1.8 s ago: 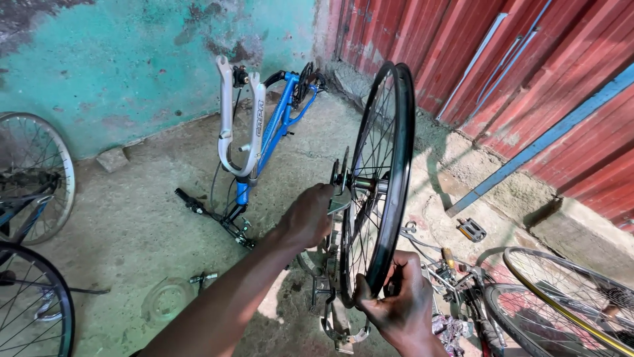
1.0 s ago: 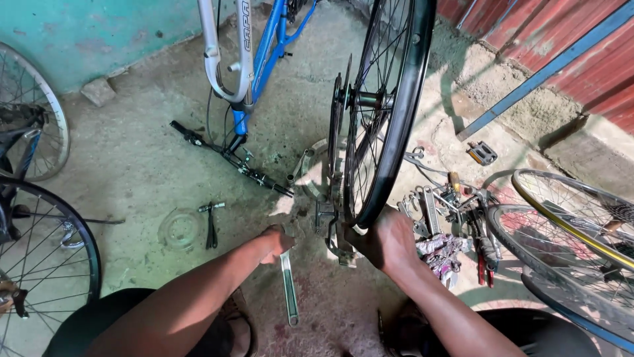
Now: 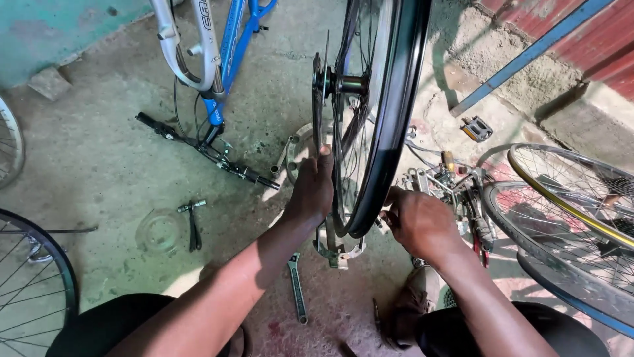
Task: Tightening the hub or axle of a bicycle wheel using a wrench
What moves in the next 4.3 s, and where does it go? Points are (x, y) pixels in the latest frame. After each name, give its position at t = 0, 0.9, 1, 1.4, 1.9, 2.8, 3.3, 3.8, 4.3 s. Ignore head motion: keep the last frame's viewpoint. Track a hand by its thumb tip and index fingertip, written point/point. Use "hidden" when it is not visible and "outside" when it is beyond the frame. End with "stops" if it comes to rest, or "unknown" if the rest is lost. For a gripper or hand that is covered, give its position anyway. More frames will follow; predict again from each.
left hand: (327, 151)/(326, 169) (304, 160)/(322, 165) (307, 170)/(324, 175) (327, 161)/(326, 169) (330, 158)/(328, 170) (357, 176)/(351, 181) (329, 159)/(332, 162) (324, 149)/(338, 167) (352, 145)/(345, 162)
right hand: (392, 213)/(391, 204) (400, 238)/(395, 226) (394, 242)/(392, 229) (374, 239)/(383, 235) (381, 245)/(384, 228) (375, 248)/(379, 231) (386, 236)/(385, 233) (383, 239)/(387, 227) (387, 241)/(389, 229)

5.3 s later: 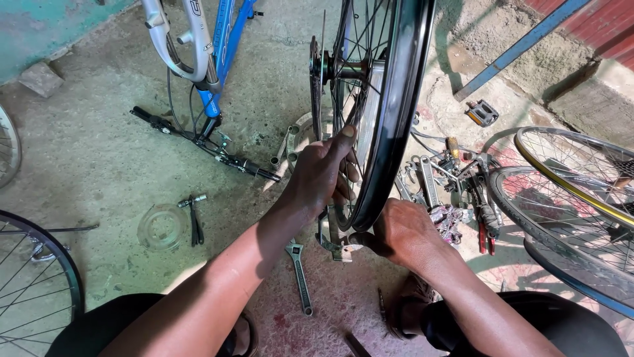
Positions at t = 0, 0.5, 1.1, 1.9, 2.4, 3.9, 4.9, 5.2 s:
left hand: (348, 129)/(353, 166) (328, 122)/(360, 145) (328, 146)/(348, 166) (345, 188)/(341, 179) (336, 184)/(335, 194) (336, 197)/(332, 201) (340, 195)/(330, 199) (341, 192)/(332, 200)
right hand: (379, 231)/(381, 226) (374, 241)/(378, 225) (391, 218)/(391, 208) (365, 184)/(356, 184) (355, 195)/(344, 191) (339, 203)/(337, 196) (368, 189)/(361, 194) (363, 183)/(360, 184)

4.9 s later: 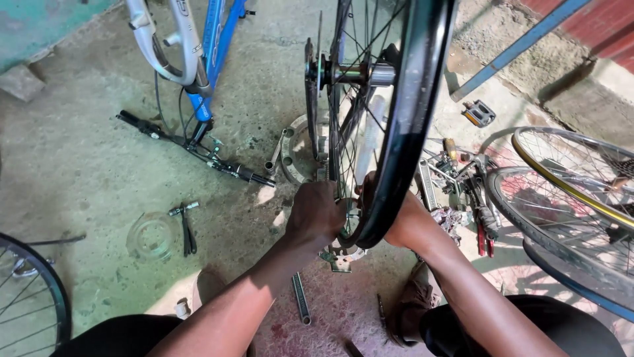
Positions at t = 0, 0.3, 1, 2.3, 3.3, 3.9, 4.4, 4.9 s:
left hand: (344, 202)/(333, 206) (346, 200)/(336, 209) (331, 182)/(336, 169) (323, 155)/(330, 166) (332, 147)/(336, 158) (329, 159)/(330, 166) (330, 162)/(332, 171) (339, 163)/(341, 178)
right hand: (374, 198)/(366, 203) (368, 192)/(365, 192) (360, 189)/(366, 180) (366, 199)/(365, 185) (366, 201)/(363, 188) (366, 202)/(363, 191) stops

